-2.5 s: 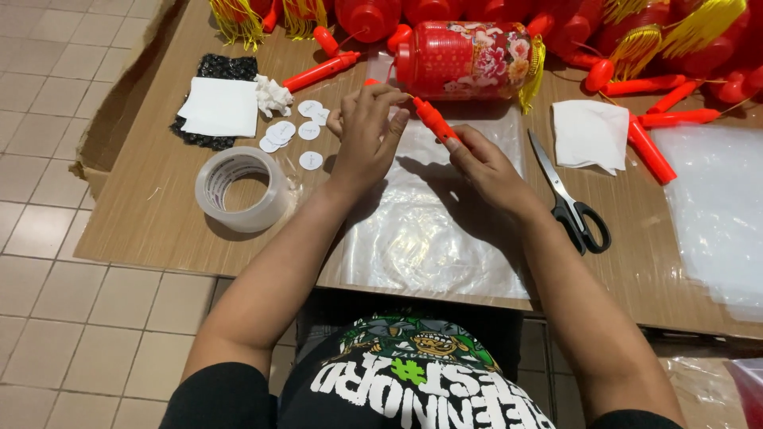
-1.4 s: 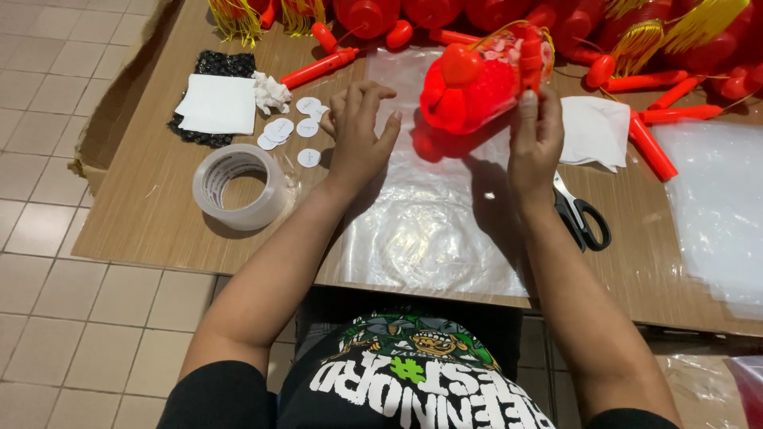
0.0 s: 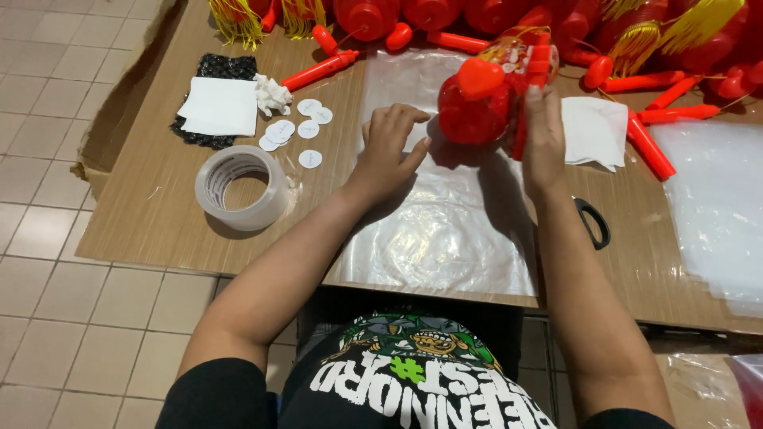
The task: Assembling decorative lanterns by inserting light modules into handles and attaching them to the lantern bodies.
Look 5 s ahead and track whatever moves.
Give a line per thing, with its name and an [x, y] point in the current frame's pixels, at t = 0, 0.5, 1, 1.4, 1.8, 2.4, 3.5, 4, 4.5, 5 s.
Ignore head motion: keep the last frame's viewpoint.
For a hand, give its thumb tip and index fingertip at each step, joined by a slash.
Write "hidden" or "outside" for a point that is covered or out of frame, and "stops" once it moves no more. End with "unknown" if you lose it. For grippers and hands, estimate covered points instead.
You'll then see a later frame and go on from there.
red floral lantern body: [483, 101] [488, 78] stops
red handle tube: [529, 101] [445, 155] [433, 148] [429, 141] [430, 141] [431, 150] [438, 142] [433, 145] stops
red handle cap: [541, 52] [419, 106] [405, 107] [404, 106] [405, 106] [406, 107] [402, 111] [404, 113] [409, 114] [406, 119]
red heart-shaped ornament: [479, 76] [394, 84] [386, 90] [383, 93] [384, 92] [387, 89] [379, 99] stops
left hand: [428, 140]/[429, 122] [414, 110]/[434, 99] [410, 108]/[425, 108] [405, 101]/[424, 107] [415, 108]/[423, 109] [413, 105]/[421, 103] [421, 106]/[423, 100] [419, 112]/[418, 108] [433, 117]/[428, 110] [430, 120]/[419, 121]
right hand: [536, 89]/[520, 95] [447, 153]/[419, 142] [432, 155]/[413, 132] [431, 150]/[423, 138] [422, 155]/[422, 144] [425, 154]/[417, 146] [423, 151]/[436, 136] [419, 156]/[432, 149] [420, 153]/[427, 143] [422, 148]/[418, 136]

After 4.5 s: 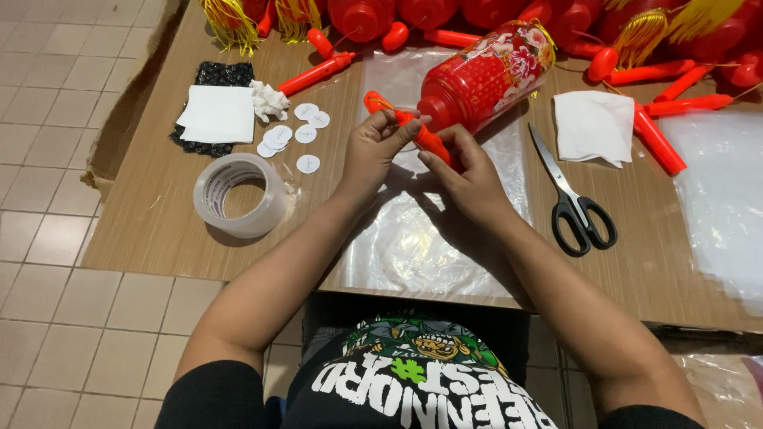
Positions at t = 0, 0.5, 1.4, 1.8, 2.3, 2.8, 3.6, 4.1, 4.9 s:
red handle tube: [432, 143] [426, 144] [467, 129] [462, 137] [465, 138] [487, 124] [458, 141] stops
red handle cap: [403, 117] [401, 121] [374, 119] [326, 128] stops
red heart-shaped ornament: [376, 102] [378, 100] [385, 112] stops
blue and white battery: hidden hidden [458, 110] [435, 131] [420, 161] [418, 149] [431, 172] stops
left hand: [427, 119]/[423, 112] [426, 121]/[414, 122] [402, 113]/[391, 161] [378, 101]/[416, 133] [413, 122]/[448, 140] [417, 136]/[437, 133] [426, 131]/[451, 147] [421, 129]/[442, 142] [419, 126]/[445, 145]
right hand: [416, 156]/[422, 145] [417, 151]/[413, 138] [444, 139]/[459, 119] [449, 148]/[451, 126] [454, 159]/[442, 144] [472, 136]/[469, 119] [455, 155]/[438, 144] [455, 137]/[472, 100] [447, 139]/[460, 95]

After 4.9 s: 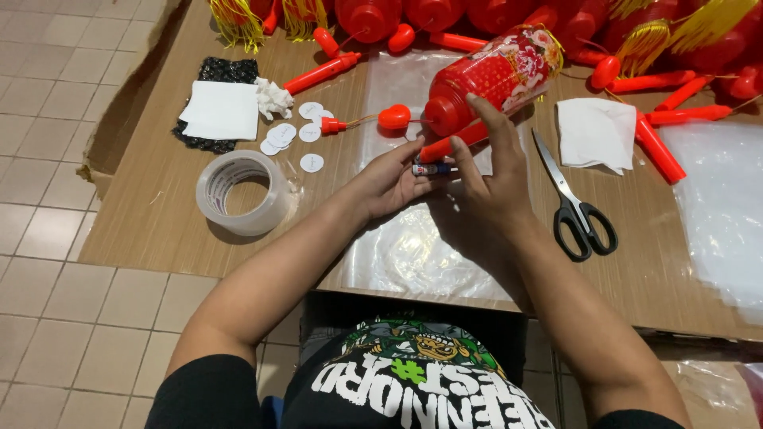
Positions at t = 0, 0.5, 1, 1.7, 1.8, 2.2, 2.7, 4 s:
red handle tube: [463, 138] [499, 123] [441, 167] [447, 174] stops
blue and white battery: [430, 169] [413, 149] [396, 125] [440, 170] [455, 146] [615, 46] [563, 81] [558, 90]
blue and white battery: hidden [414, 133] [393, 113] [408, 194] [410, 183] [426, 159] [439, 165] [584, 57]
left hand: [424, 126]/[449, 145] [407, 122]/[424, 128] [390, 107]/[391, 110] [445, 149]/[432, 179] [436, 137]/[436, 166] [429, 158]/[422, 147] [444, 149]/[437, 158] [445, 156]/[440, 148]
right hand: [454, 139]/[469, 95] [503, 106]/[523, 103] [445, 178]/[465, 168] [442, 179]/[428, 157] [463, 161]/[451, 135] [595, 57]/[615, 51] [550, 90]/[556, 85] [572, 72]/[587, 60]

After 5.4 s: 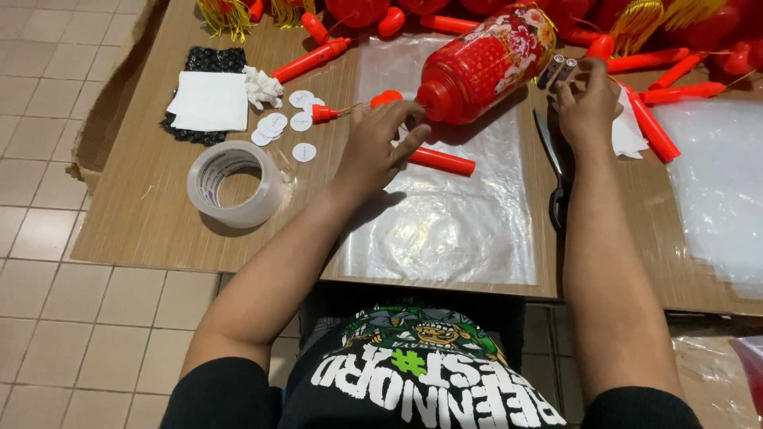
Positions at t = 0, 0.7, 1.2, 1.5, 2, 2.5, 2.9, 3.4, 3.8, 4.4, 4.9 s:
red handle cap: [323, 113] [323, 113] [323, 113] [329, 109] [352, 93] [352, 93] [352, 93] [352, 93] [352, 93] [352, 93] [353, 108]
round white sticker: [314, 105] [314, 106] [315, 107] [322, 98] [346, 79] [346, 79] [346, 79] [347, 74] [350, 75] [347, 68] [344, 61]
left hand: [426, 127]/[424, 122] [368, 96]/[372, 84] [275, 115]/[294, 121] [303, 117]/[306, 125] [316, 90]/[323, 81] [300, 107]/[299, 85] [333, 58]/[345, 58] [341, 59]/[355, 61] [341, 72]/[354, 66] [357, 57]/[371, 42] [341, 121]/[344, 105]
right hand: [563, 85]/[576, 66] [441, 140]/[444, 137] [437, 151]/[436, 151] [437, 150]/[438, 152] [439, 152]/[439, 155] [439, 154]/[438, 155] [439, 158]/[436, 156] [440, 157]/[439, 156] [443, 152]/[442, 151] [433, 178]/[440, 161] [440, 164]/[436, 147]

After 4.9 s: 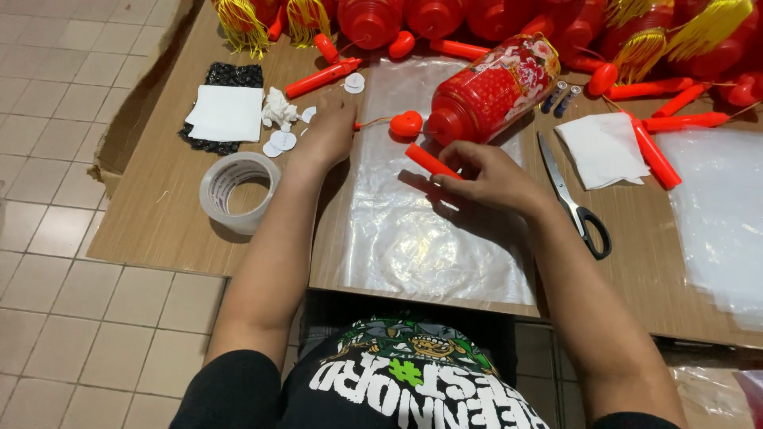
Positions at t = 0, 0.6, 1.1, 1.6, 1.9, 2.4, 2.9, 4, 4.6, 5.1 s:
red handle tube: [435, 166] [439, 125] [451, 132] [454, 130] [447, 133] [444, 136] [447, 134] [457, 139] [450, 144] [450, 149]
red handle cap: [356, 125] [377, 80] [399, 105] [393, 99] [387, 105] [384, 109] [384, 100] [392, 109] [388, 112] [390, 118]
red heart-shaped ornament: [405, 124] [394, 127] [394, 114] [383, 112] [380, 115] [378, 115] [377, 109] [370, 109] [368, 109] [370, 116]
left hand: [347, 136]/[351, 121] [383, 86]/[377, 87] [407, 115]/[416, 110] [402, 105]/[409, 120] [405, 109]/[409, 123] [403, 108]/[402, 136] [408, 109]/[413, 116] [420, 136]/[421, 118] [417, 124]/[416, 119] [423, 142]/[420, 122]
right hand: [438, 181]/[436, 164] [436, 141]/[438, 116] [448, 148]/[449, 122] [448, 143]/[450, 116] [446, 145]/[448, 118] [443, 148]/[445, 124] [446, 146]/[445, 128] [463, 140]/[461, 144] [453, 143]/[449, 145] [461, 140]/[451, 160]

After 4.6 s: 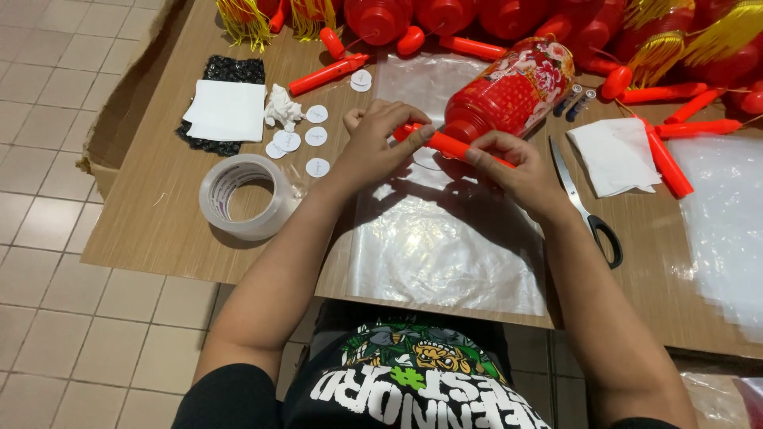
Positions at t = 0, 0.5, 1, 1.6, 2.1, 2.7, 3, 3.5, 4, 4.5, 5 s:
red handle tube: [467, 153] [467, 157] [472, 162] [472, 164] [469, 171] [468, 160] [472, 155] [472, 159] [473, 156] [478, 165] [430, 55]
red handle cap: [421, 133] [425, 140] [428, 142] [426, 139] [423, 141] [424, 135] [426, 133] [428, 139] [422, 134] [423, 156] [398, 124]
red heart-shaped ornament: [402, 132] [405, 138] [411, 138] [410, 137] [403, 142] [404, 136] [403, 137] [410, 139] [401, 138] [407, 145] [414, 153]
left hand: [435, 132]/[433, 125] [440, 151]/[437, 129] [440, 152]/[440, 136] [439, 151]/[440, 135] [436, 141]/[429, 142] [439, 147]/[437, 129] [438, 146]/[437, 126] [441, 152]/[443, 132] [436, 139]/[433, 131] [439, 167]/[437, 154] [405, 99]/[411, 113]
right hand: [469, 151]/[465, 153] [477, 148]/[465, 168] [484, 146]/[475, 176] [483, 145]/[472, 184] [473, 146]/[462, 183] [482, 150]/[466, 179] [474, 164]/[467, 154] [482, 153]/[462, 162] [472, 159]/[461, 151] [469, 175]/[462, 159] [596, 125]/[611, 118]

